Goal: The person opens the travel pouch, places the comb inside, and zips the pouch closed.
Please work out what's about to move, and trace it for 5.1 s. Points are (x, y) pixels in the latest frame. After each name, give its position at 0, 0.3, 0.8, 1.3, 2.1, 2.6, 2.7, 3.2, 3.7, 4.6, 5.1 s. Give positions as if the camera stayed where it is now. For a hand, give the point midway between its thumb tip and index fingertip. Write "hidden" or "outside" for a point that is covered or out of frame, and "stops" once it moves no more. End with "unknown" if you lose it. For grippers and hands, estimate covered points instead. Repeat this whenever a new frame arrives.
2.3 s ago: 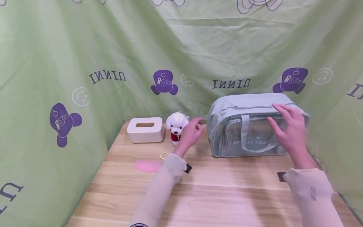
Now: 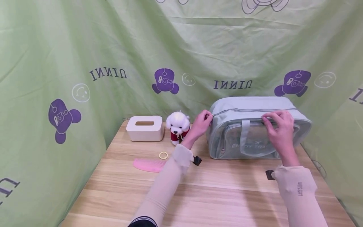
pale green travel pouch: (258, 127) (254, 129) (251, 131) stops
left hand: (213, 117) (215, 112) (219, 107) (220, 106) (231, 106) (226, 112) (223, 114) (216, 118) (215, 120) stops
right hand: (265, 117) (257, 119) (252, 120) (250, 120) (251, 120) (250, 120) (251, 120) (249, 114) (229, 113) (229, 116) (229, 118)

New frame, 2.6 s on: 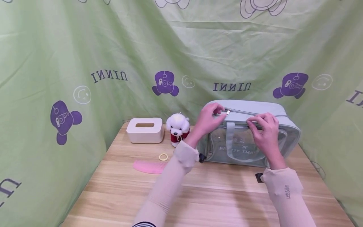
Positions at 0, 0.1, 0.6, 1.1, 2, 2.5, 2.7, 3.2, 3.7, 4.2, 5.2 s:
left hand: (225, 113) (222, 116) (215, 120) (214, 121) stops
right hand: (249, 121) (249, 121) (248, 116) (228, 114) (228, 117) (228, 119) (228, 119) (232, 114) (232, 114) (231, 116) (255, 110)

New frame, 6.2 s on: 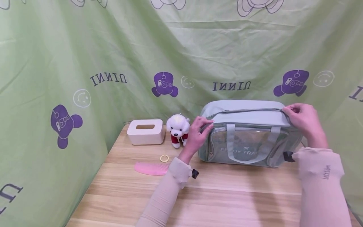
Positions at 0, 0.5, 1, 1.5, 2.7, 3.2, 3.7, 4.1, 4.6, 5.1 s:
left hand: (214, 124) (214, 124) (214, 124) (214, 124) (214, 123) (214, 123) (213, 123) (213, 123) (196, 128) (168, 143)
right hand: (286, 109) (296, 112) (295, 113) (293, 114) (290, 115) (285, 118) (273, 121) (255, 122) (254, 122) (265, 112)

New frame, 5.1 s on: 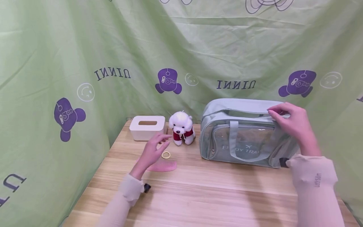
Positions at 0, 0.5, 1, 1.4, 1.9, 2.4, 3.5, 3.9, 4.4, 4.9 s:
pink comb: (160, 166) (160, 166) (160, 166) (158, 163) (158, 164) (158, 165) (160, 157) (165, 143) (180, 128) (199, 116)
left hand: (170, 140) (150, 157) (151, 163) (151, 165) (150, 166) (151, 168) (152, 161) (155, 150) (170, 134) (189, 121)

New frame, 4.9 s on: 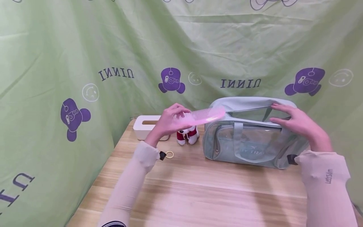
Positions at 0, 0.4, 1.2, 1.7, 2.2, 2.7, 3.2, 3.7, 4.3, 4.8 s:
pink comb: (201, 117) (216, 110) (234, 113) (238, 115) (239, 115) (241, 117) (239, 132) (237, 148) stops
left hand: (192, 121) (205, 114) (224, 114) (228, 114) (230, 111) (232, 110) (232, 110) (233, 110) (233, 111) (228, 117)

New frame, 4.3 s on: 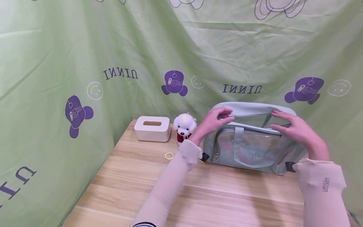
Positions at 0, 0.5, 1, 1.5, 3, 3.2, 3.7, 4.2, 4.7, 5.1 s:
left hand: (234, 115) (230, 121) (227, 123) stops
right hand: (273, 120) (274, 119) (279, 119) (297, 116) (300, 124) (302, 125) (305, 123) (306, 120) (304, 120) (298, 119)

